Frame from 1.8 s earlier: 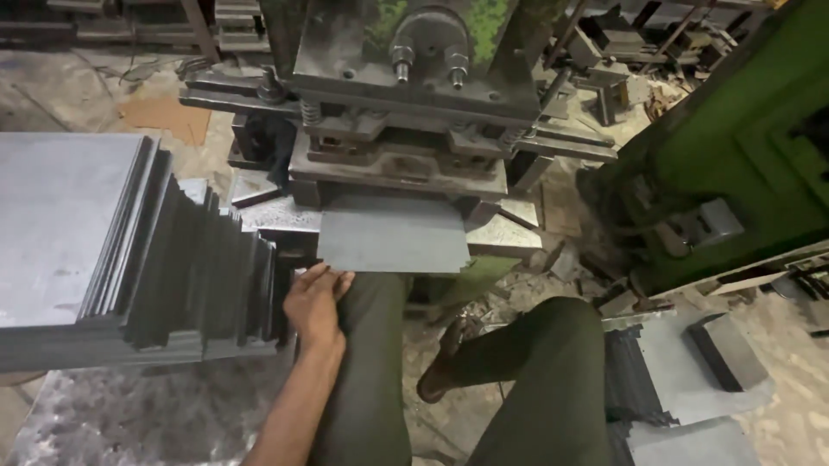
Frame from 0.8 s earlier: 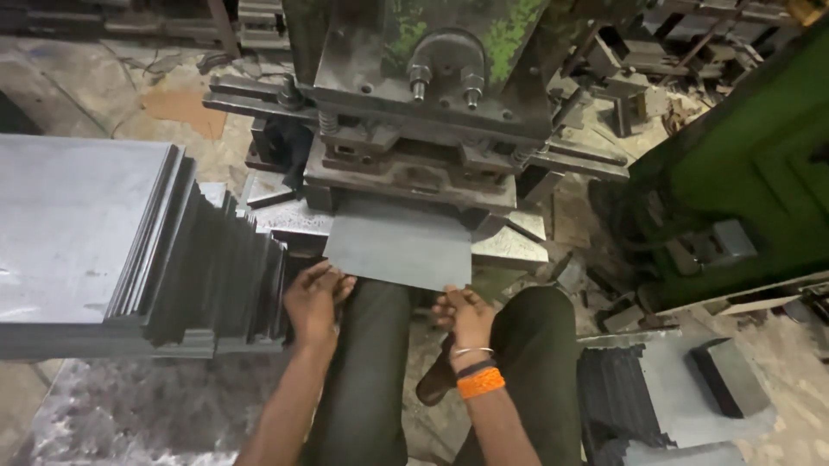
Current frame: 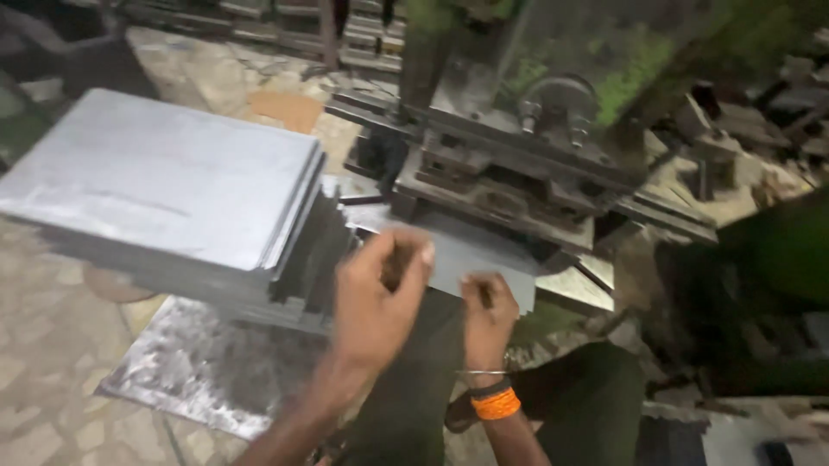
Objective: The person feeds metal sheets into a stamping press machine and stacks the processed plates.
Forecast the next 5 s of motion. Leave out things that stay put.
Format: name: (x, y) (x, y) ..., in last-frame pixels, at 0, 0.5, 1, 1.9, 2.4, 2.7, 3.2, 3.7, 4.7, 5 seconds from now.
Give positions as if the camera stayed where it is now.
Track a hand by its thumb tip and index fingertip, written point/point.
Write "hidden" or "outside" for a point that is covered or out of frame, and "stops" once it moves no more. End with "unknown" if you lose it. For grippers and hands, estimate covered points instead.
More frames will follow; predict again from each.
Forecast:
grey metal sheet: (162, 177) (179, 170) (247, 129) (494, 215) (501, 189) (502, 175) (507, 175) (514, 176) (513, 176) (509, 212)
left hand: (420, 252)/(419, 245) (62, 128)/(12, 166) unknown
right hand: (468, 280)/(469, 284) (312, 258)/(258, 196) (364, 280)/(377, 221) (497, 236)/(499, 231) (502, 200)/(490, 205) (509, 182)/(504, 182) (514, 178)/(499, 191) (515, 186)/(500, 202) (510, 183)/(502, 187) (502, 247)/(491, 259)

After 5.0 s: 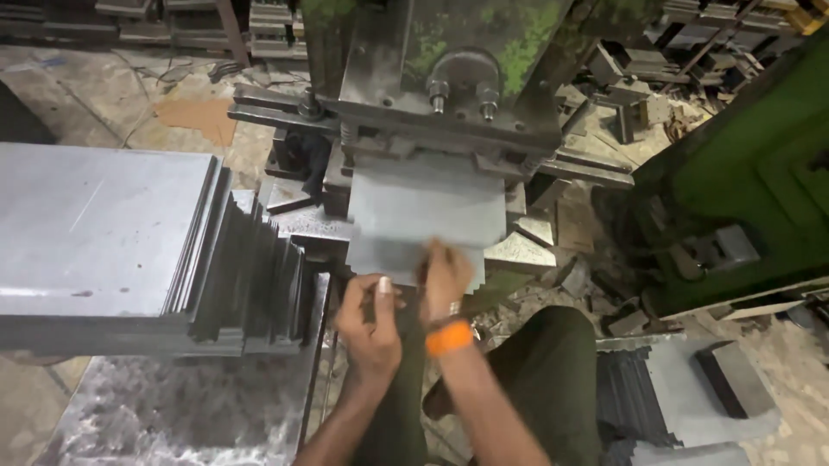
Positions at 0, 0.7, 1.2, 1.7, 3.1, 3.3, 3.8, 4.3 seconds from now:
grey metal sheet: (427, 205) (396, 241) stops
grey metal sheet: (88, 229) (88, 229) (34, 262) (386, 226) (432, 164) stops
left hand: (385, 283)/(390, 281) (79, 216)/outside (177, 218)/(102, 181) (303, 261)/(258, 218) (408, 257)/(410, 254) stops
right hand: (434, 237)/(426, 251) (331, 287)/(323, 303) (227, 272)/(220, 256) (485, 276)/(478, 248) (435, 172)/(428, 185) (438, 175)/(429, 189) (437, 172)/(429, 188) (441, 170)/(434, 172)

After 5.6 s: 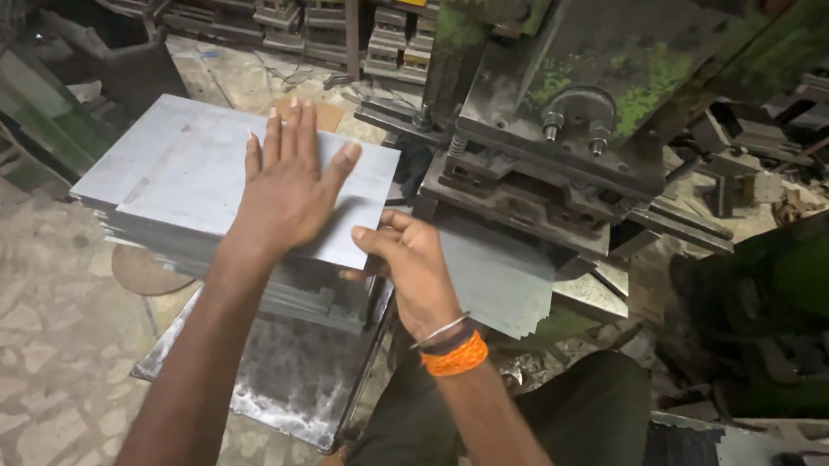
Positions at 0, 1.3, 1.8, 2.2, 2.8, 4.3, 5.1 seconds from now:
grey metal sheet: (259, 188) (556, 233) (550, 196) (557, 186) (571, 189) (570, 191) (513, 300)
left hand: (351, 150)/(299, 102) (479, 236)/(484, 220) (444, 219)/(475, 227) (450, 274)/(465, 284) (502, 316)/(506, 326) (503, 319)/(505, 327) (370, 159)/(315, 105)
right hand: (363, 230)/(356, 222) (547, 277)/(549, 277) (551, 214)/(542, 218) (550, 204)/(542, 200) (556, 204)/(543, 211) (553, 202)/(546, 204) (473, 294)/(461, 308)

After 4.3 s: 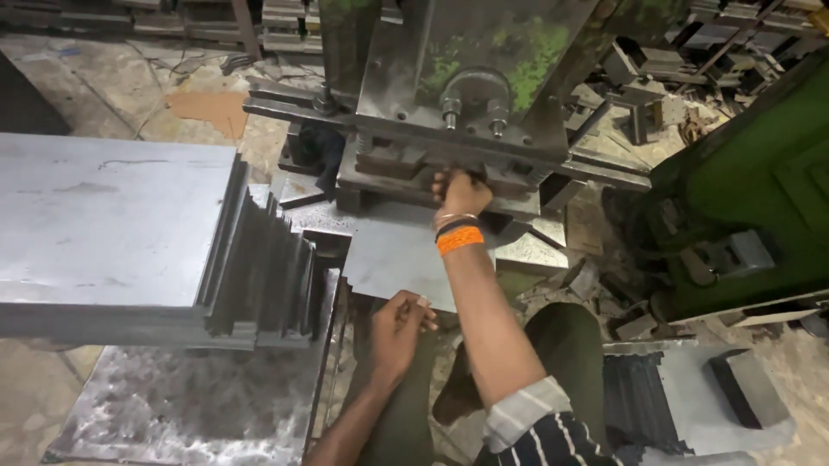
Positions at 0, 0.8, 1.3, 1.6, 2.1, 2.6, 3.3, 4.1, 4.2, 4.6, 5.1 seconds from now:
grey metal sheet: (447, 162) (355, 321) stops
grey metal sheet: (101, 220) (101, 220) (40, 252) (124, 241) (47, 241) (115, 218) (120, 231) (368, 213) (411, 214) (423, 299) (436, 233)
left hand: (422, 301)/(427, 307) (154, 185)/(48, 131) (202, 205)/(159, 174) (339, 345)/(329, 380) outside (189, 213)/(93, 170) (9, 200)/outside (52, 274)/(61, 293) (215, 351)/(230, 358) (337, 331)/(374, 319) (376, 270)/(374, 268)
right hand: (454, 167)/(447, 171) (381, 286)/(373, 302) (236, 251)/(220, 264) (277, 237)/(279, 244) (257, 235)/(257, 261) (226, 235)/(222, 231) (272, 232)/(280, 239) (474, 242)/(466, 232) (505, 253)/(498, 244) (500, 328)/(494, 323) (456, 304)/(455, 282)

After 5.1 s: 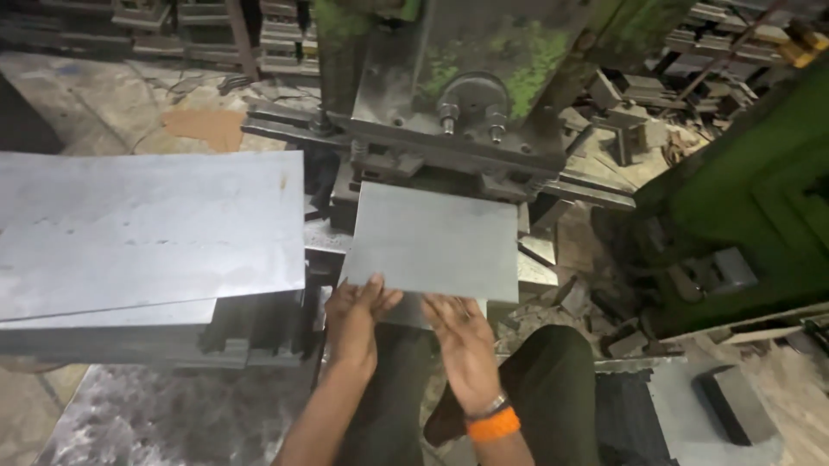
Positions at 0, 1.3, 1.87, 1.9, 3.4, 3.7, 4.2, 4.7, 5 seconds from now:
grey metal sheet: (434, 242) (438, 164) (437, 165) (439, 166) (433, 169) (442, 165) (428, 262) (385, 241) (385, 241)
grey metal sheet: (149, 230) (149, 230) (149, 230) (149, 230) (149, 230) (149, 230) (149, 230) (149, 230) (173, 201)
left hand: (374, 279)/(372, 277) (395, 261)/(405, 259) (412, 268)/(421, 263) (413, 263)/(421, 258) (408, 243)/(414, 240) (396, 251)/(400, 255) (426, 289)/(429, 305) (186, 170)/(152, 143) (121, 186)/(31, 144)
right hand: (453, 312)/(452, 291) (441, 177)/(437, 181) (440, 176)/(436, 181) (440, 176)/(437, 181) (439, 167)/(433, 176) (438, 184)/(436, 191) (428, 306)/(422, 306) (340, 231)/(319, 250) (236, 226)/(229, 231)

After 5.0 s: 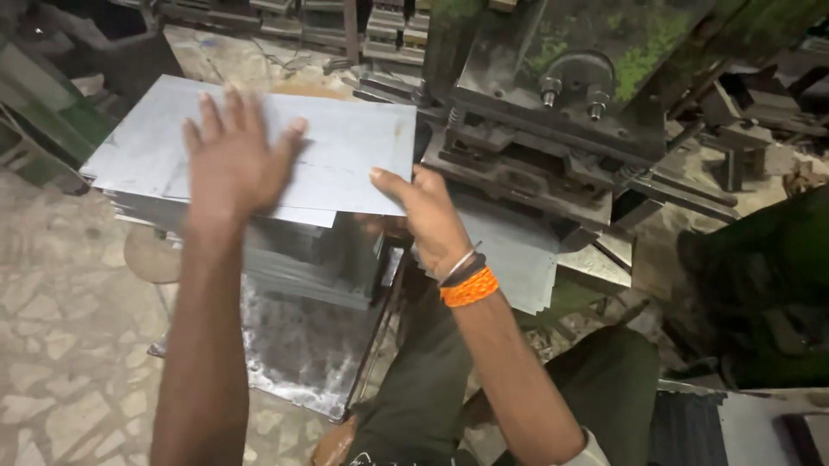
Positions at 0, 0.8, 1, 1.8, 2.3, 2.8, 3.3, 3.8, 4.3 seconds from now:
grey metal sheet: (311, 153) (535, 229) (531, 217) (528, 154) (533, 155) (535, 159) (530, 167) stops
left hand: (302, 126)/(244, 86) (499, 224)/(498, 198) (482, 210)/(483, 191) (489, 224)/(498, 228) (502, 234)/(508, 234) (502, 239)/(509, 236) (498, 228)/(504, 229) (492, 236)/(493, 250) (480, 233)/(484, 259)
right hand: (384, 169)/(373, 175) (625, 271)/(599, 260) (579, 277)/(572, 249) (536, 160)/(535, 165) (539, 161)/(529, 170) (543, 162)/(528, 174) (542, 164)/(528, 176) (539, 183)/(533, 188) (535, 180)/(522, 181)

